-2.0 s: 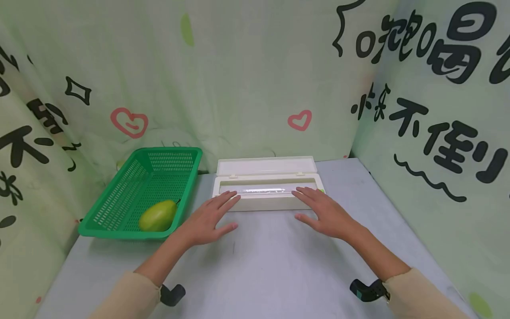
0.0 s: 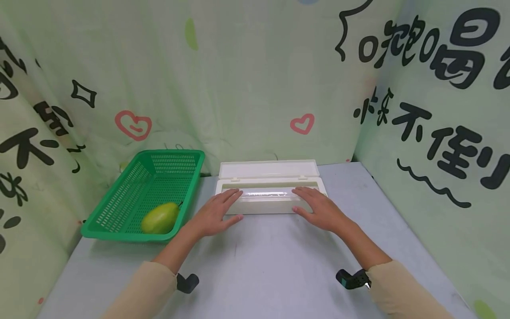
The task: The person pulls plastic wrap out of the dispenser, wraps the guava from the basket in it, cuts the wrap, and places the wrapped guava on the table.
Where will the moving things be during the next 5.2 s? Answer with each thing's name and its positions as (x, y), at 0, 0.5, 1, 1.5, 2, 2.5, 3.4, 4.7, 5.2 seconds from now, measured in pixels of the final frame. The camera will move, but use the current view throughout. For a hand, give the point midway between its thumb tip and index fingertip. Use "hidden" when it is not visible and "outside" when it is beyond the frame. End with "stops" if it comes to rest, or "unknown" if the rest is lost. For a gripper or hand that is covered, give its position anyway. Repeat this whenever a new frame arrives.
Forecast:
left hand: (250, 203) (249, 200) (247, 196) (246, 194) (241, 191) (240, 189) (238, 191) (235, 189) (234, 188)
right hand: (299, 199) (301, 197) (304, 195) (304, 194) (306, 191) (308, 189) (309, 189) (313, 188) (314, 187)

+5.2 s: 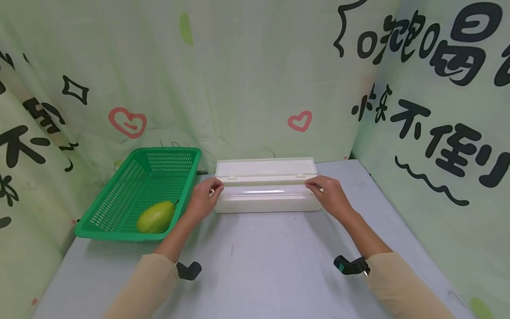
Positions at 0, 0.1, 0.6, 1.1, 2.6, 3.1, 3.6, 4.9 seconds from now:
right hand: (312, 186) (312, 185) (314, 185) (315, 186) (323, 188) (323, 188) stops

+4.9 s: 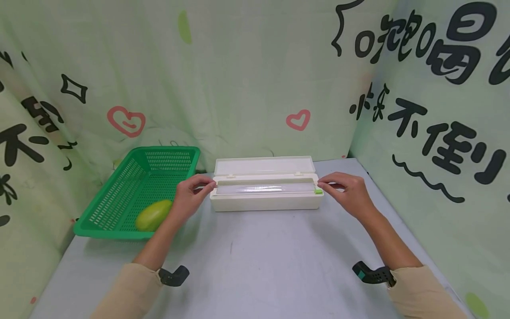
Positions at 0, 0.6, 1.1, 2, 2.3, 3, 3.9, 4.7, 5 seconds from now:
left hand: (222, 184) (223, 189) (223, 188) (219, 183) (218, 181) (216, 180) (215, 179) (211, 182) (210, 183)
right hand: (325, 184) (325, 183) (328, 183) (332, 181) (332, 180) (333, 178) (337, 180) (342, 183) (343, 185)

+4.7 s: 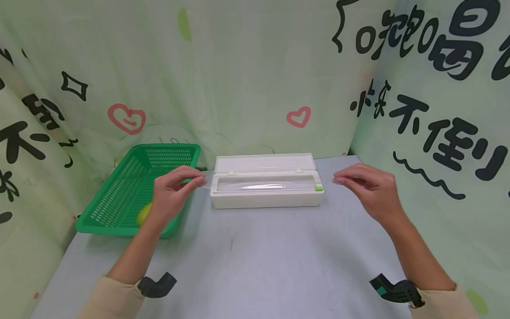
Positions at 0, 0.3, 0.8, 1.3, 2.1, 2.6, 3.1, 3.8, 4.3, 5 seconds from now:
left hand: (211, 179) (209, 181) (205, 184) (203, 184) (199, 183) (195, 186) (191, 187) (183, 188) (176, 192) (163, 198)
right hand: (342, 180) (343, 182) (345, 181) (349, 182) (355, 186) (359, 187) (364, 192) (373, 194) (384, 200) (400, 209)

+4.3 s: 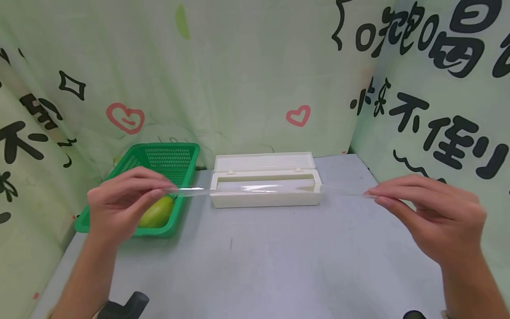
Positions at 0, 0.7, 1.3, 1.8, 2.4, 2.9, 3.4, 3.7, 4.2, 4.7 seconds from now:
clear plastic wrap: (269, 190) (268, 193) (270, 194) (270, 195) (270, 197) (270, 204) (269, 212) (269, 216) (269, 221) (269, 225)
left hand: (174, 192) (161, 198) (161, 198) (166, 192) (185, 194) (199, 202) (208, 210) (212, 214) (214, 216) (215, 221)
right hand: (384, 200) (400, 208) (400, 208) (390, 201) (372, 191) (359, 198) (349, 206) (347, 210) (342, 213) (341, 220)

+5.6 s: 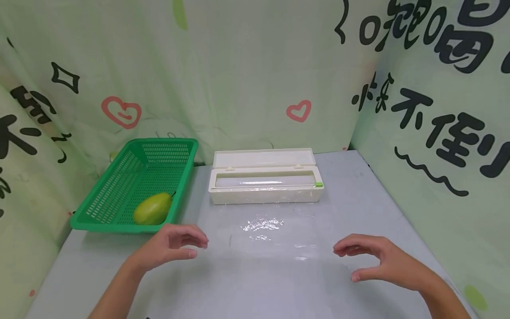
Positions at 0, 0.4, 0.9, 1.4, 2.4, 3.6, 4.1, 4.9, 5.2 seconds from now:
clear plastic wrap: (269, 232) (271, 242) (273, 246) (273, 247) (266, 250) (266, 257) stops
left hand: (208, 246) (211, 246) (234, 250) (238, 268) (216, 294) (197, 317) (234, 272) (226, 276) (226, 275)
right hand: (347, 258) (351, 266) (331, 240) (316, 223) (309, 218) (316, 271) unknown

